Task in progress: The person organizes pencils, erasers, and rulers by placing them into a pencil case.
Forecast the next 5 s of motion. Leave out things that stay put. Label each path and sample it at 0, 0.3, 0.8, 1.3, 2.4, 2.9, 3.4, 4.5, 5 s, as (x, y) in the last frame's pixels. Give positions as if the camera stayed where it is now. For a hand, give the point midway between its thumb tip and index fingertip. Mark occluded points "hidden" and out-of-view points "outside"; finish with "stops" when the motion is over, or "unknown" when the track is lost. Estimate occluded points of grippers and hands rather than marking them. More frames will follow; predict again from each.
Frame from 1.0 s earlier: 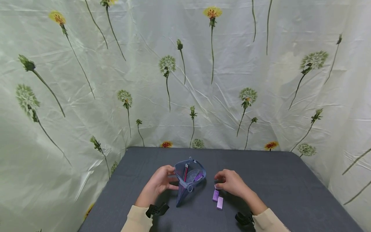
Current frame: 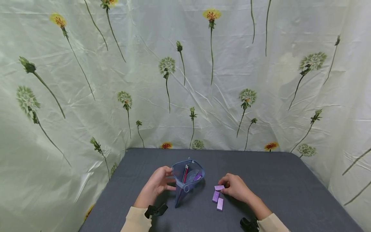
purple eraser: (219, 188) (219, 188) (220, 187) (219, 187) (215, 179) (211, 175) (208, 173) (197, 172) (193, 179)
right hand: (219, 190) (219, 191) (220, 191) (220, 190) (216, 182) (211, 178) (208, 176) (197, 174) (194, 173)

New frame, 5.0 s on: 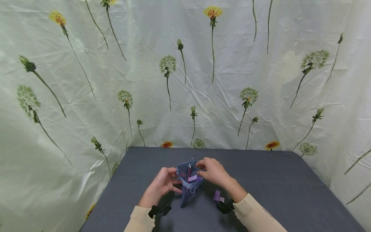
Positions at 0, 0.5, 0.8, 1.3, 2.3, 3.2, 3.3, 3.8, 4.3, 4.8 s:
right hand: (195, 172) (197, 171) (199, 171) (205, 173) (213, 191) (213, 198) stops

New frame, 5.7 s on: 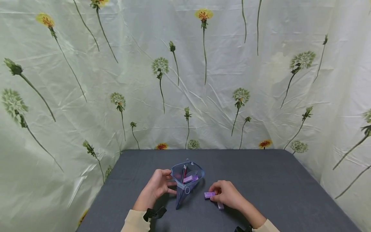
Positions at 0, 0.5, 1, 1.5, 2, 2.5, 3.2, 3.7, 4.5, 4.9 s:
purple eraser: (210, 195) (210, 191) (209, 191) (209, 186) (209, 180) (204, 172) (195, 172) (191, 176) (186, 180) (186, 180)
right hand: (209, 198) (209, 195) (208, 194) (208, 189) (207, 183) (203, 175) (194, 175) (190, 179) (184, 181) (183, 180)

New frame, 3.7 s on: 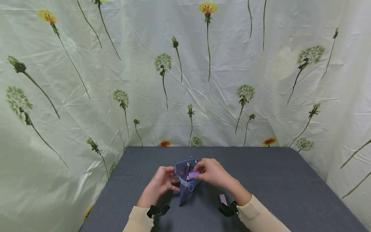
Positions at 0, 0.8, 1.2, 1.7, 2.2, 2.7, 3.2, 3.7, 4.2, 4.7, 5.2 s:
right hand: (193, 177) (187, 179) (186, 178) (189, 177) (195, 177) (203, 183) (208, 192) (213, 198) (217, 200) (219, 201) (220, 203)

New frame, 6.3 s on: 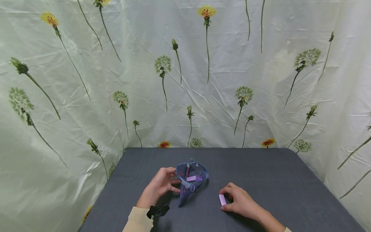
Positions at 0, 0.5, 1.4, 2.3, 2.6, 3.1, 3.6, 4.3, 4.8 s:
purple eraser: (223, 200) (222, 194) (217, 181) (209, 173) (206, 172) (202, 172) (198, 175) (194, 178) (194, 180)
left hand: (175, 171) (175, 171) (176, 172) (176, 173) (178, 173) (184, 173) (184, 173) (182, 172) (178, 172)
right hand: (219, 203) (219, 197) (214, 184) (205, 176) (202, 175) (198, 175) (194, 177) (191, 176) (195, 176)

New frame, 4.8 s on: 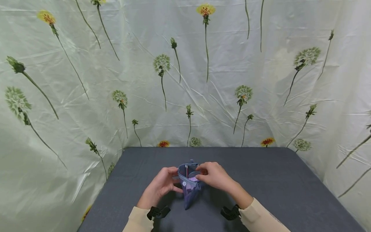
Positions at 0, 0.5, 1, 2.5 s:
blue mesh pencil case: (190, 184) (193, 183) (196, 183) (198, 184)
left hand: (177, 171) (179, 172) (186, 171) (200, 187)
right hand: (194, 176) (206, 178) (217, 183) (220, 191)

